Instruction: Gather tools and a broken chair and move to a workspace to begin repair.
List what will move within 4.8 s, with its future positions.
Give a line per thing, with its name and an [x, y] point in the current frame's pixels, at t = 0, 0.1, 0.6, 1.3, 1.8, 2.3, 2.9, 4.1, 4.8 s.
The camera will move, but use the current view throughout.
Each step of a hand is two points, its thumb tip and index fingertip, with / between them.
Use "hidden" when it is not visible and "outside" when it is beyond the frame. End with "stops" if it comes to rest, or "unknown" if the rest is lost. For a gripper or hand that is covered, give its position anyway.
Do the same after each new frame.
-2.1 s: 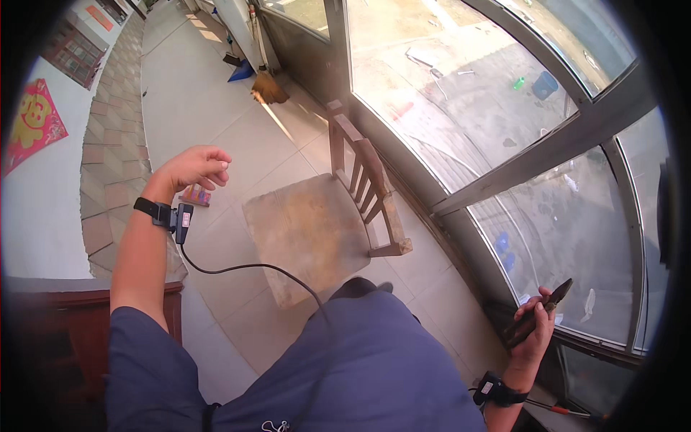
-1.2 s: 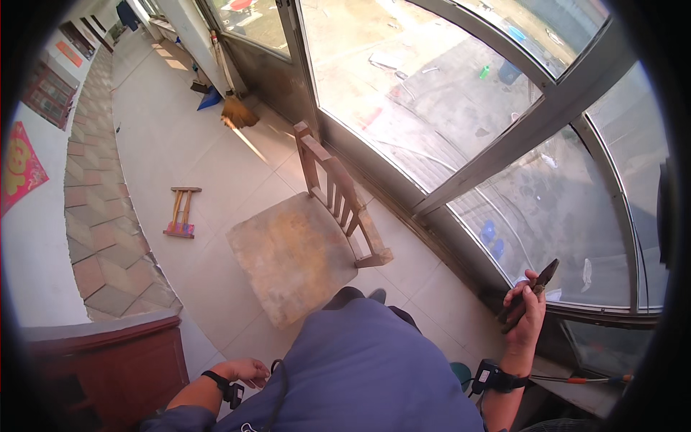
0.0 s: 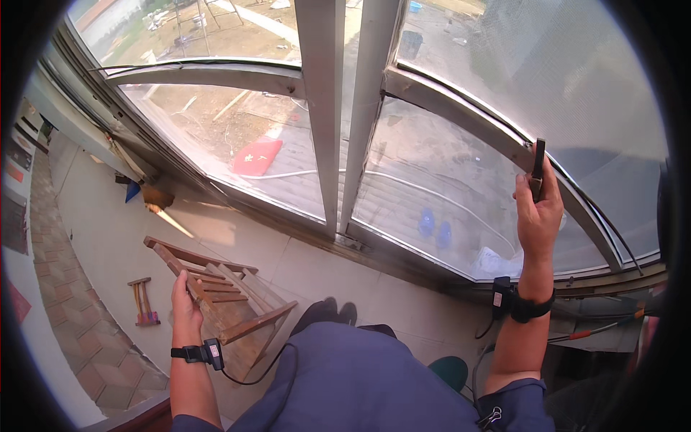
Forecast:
wooden chair: [232, 302] [230, 303] [230, 305] [237, 304] [266, 302] [280, 296] [299, 289] [362, 203] [318, 131]
rusty pliers: [537, 173] [538, 168] [510, 99] [523, 124] [520, 103] [517, 99] [520, 100] [572, 103] [601, 136]
metal-framed glass door: [507, 140] [505, 136] [476, 75] [508, 118] [509, 113] [506, 113] [502, 109] [555, 78] [585, 96]
left hand: [183, 272]/[190, 271] [184, 272]/[189, 272] [201, 291]/[202, 290] [220, 307]/[217, 299] [244, 301]/[240, 299] [246, 289]/[249, 290] [248, 286]/[255, 287] [327, 105]/[334, 110] [266, 50]/[277, 57]
right hand: [522, 177]/[535, 148] [524, 175]/[537, 146] [501, 107]/[505, 79] [510, 88]/[513, 66] [502, 65]/[500, 44] [495, 52]/[497, 39] [492, 49]/[493, 38] [568, 105]/[585, 85] [596, 139]/[614, 127]

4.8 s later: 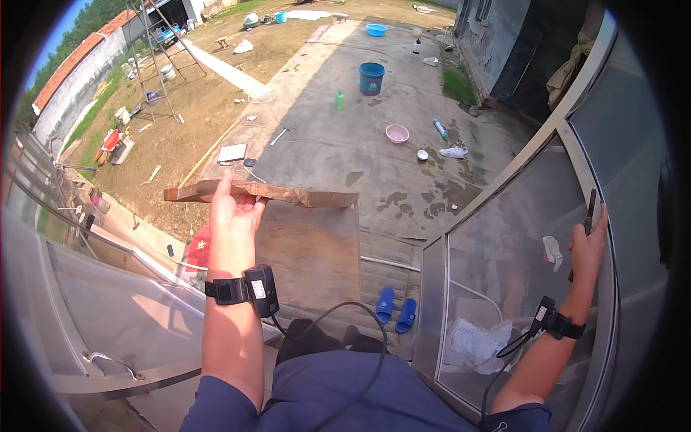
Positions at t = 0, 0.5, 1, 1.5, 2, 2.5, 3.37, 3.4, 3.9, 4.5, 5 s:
wooden chair: [294, 238] [251, 201] [225, 189] [231, 166] [242, 129] [249, 89] [246, 57] [246, 57] [239, 52] [228, 43] [219, 41]
rusty pliers: [588, 221] [605, 237] [472, 151] [375, 117] [364, 90] [330, 52] [305, 28] [304, 28] [290, 23] [266, 20] [257, 19]
metal-framed glass door: [578, 184] [594, 212] hidden hidden hidden hidden hidden hidden hidden hidden hidden
left hand: [226, 169]/[239, 171] [188, 156]/[197, 160] [161, 163]/[167, 168] [180, 152]/[185, 158] [200, 112]/[205, 119] [215, 83]/[218, 88] [225, 51]/[225, 54] [225, 51]/[225, 54] [221, 47]/[221, 50] [214, 38]/[214, 40] [207, 36]/[207, 39]
right hand: [583, 229]/[602, 206] [600, 238]/[619, 226] unknown

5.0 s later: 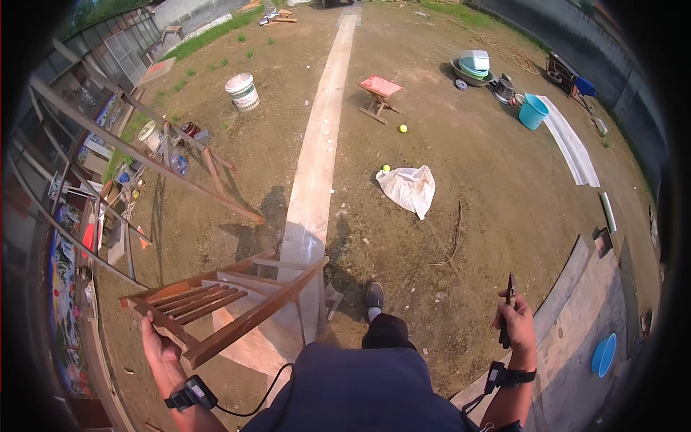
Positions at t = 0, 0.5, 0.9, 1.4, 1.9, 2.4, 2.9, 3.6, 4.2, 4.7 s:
wooden chair: [240, 309] [269, 169] [276, 115] [276, 70] [281, 41] [289, 23] [296, 10] outside stops
rusty pliers: [509, 305] [448, 110] [419, 64] outside outside outside outside outside outside outside
left hand: [148, 312]/[156, 310] [198, 162]/[202, 167] [222, 105]/[225, 109] [236, 58]/[238, 61] [251, 34]/[252, 36] [267, 14]/[268, 17] [279, 4]/[279, 7] outside outside outside
right hand: [503, 305]/[502, 297] [443, 111]/[441, 110] [416, 64]/[414, 65] outside outside outside outside outside outside outside

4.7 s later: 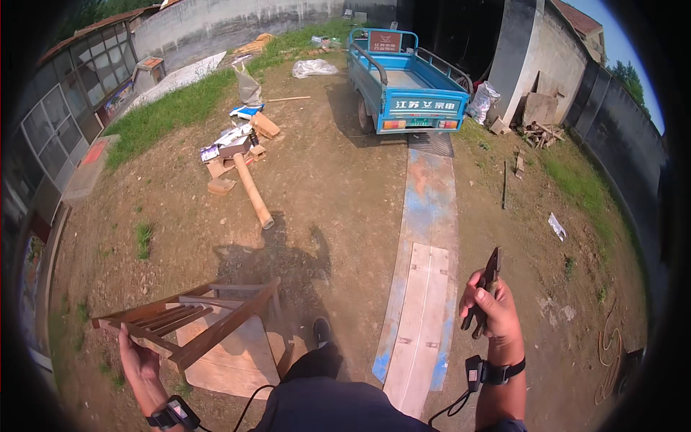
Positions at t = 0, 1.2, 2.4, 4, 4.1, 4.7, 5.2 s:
wooden chair: [205, 329] [272, 98] [290, 47] [326, 27] [327, 28] [343, 28] [364, 28]
rusty pliers: [486, 286] [359, 56] [333, 35] [347, 24] [349, 24] [370, 25] [388, 26]
left hand: [121, 326]/[131, 319] [232, 75]/[235, 80] [269, 30]/[269, 33] [316, 16]/[317, 18] [317, 16]/[318, 18] [336, 16]/[337, 18] [356, 17]/[357, 19]
right hand: [479, 290]/[475, 286] [355, 57]/[355, 59] [330, 35]/[330, 36] [346, 23]/[346, 24] [347, 23]/[347, 24] [370, 24]/[370, 25] [388, 25]/[389, 27]

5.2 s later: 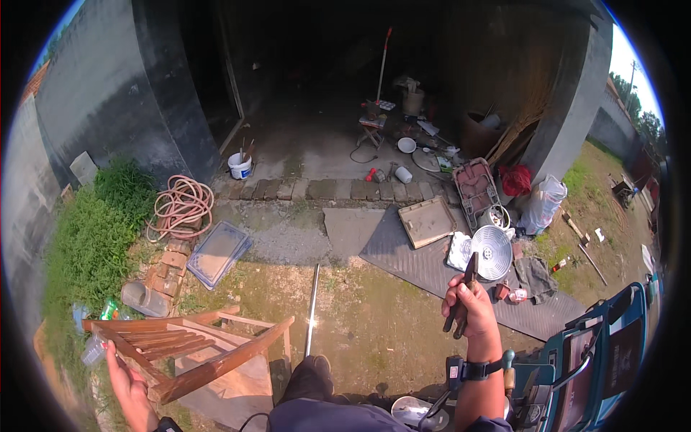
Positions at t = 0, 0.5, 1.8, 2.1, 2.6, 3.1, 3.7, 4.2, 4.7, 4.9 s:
wooden chair: [200, 354] [232, 204] [281, 105] [272, 98] [253, 96] [271, 107] [279, 115] [284, 115] [297, 106] [297, 107]
rusty pliers: [464, 292] [436, 182] [396, 95] [395, 94] [401, 95] stops
left hand: [106, 347]/[113, 339] [164, 161]/[170, 159] [266, 87]/[267, 94] [268, 81]/[270, 86] [270, 86]/[269, 89] [271, 87]/[269, 90] [271, 94]/[266, 98] [278, 89]/[273, 92] [298, 86]/[295, 87] [307, 86]/[303, 88]
right hand: [462, 287]/[454, 285] [431, 177]/[427, 180] [394, 93]/[392, 95] [394, 92]/[392, 94] [399, 93]/[397, 96] stops

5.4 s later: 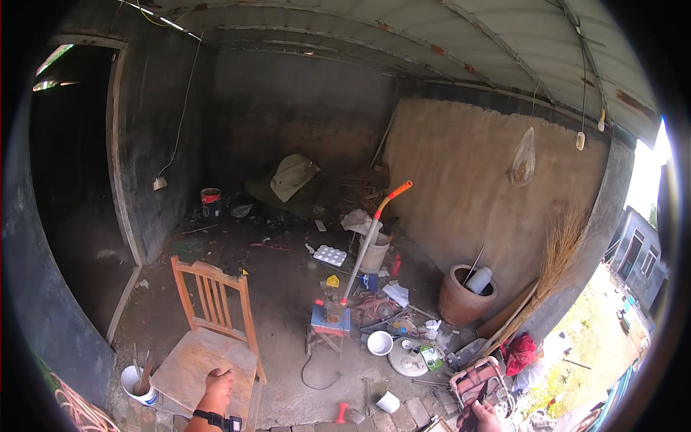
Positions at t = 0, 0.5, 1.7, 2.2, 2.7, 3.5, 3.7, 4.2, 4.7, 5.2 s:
rusty pliers: [476, 405] [469, 383] [429, 323] [420, 284] [418, 265] [419, 262] [418, 260] [415, 260] stops
left hand: [232, 373]/[220, 369] [228, 410]/[233, 412] [254, 268]/[245, 259] [254, 297]/[248, 292] [247, 294]/[245, 294] stops
right hand: [477, 402]/[468, 412] [467, 381]/[460, 385] [432, 317]/[420, 323] [418, 280]/[411, 289] [414, 263]/[409, 273] [414, 263]/[407, 268] [414, 261]/[407, 265] [412, 261]/[403, 264] stops

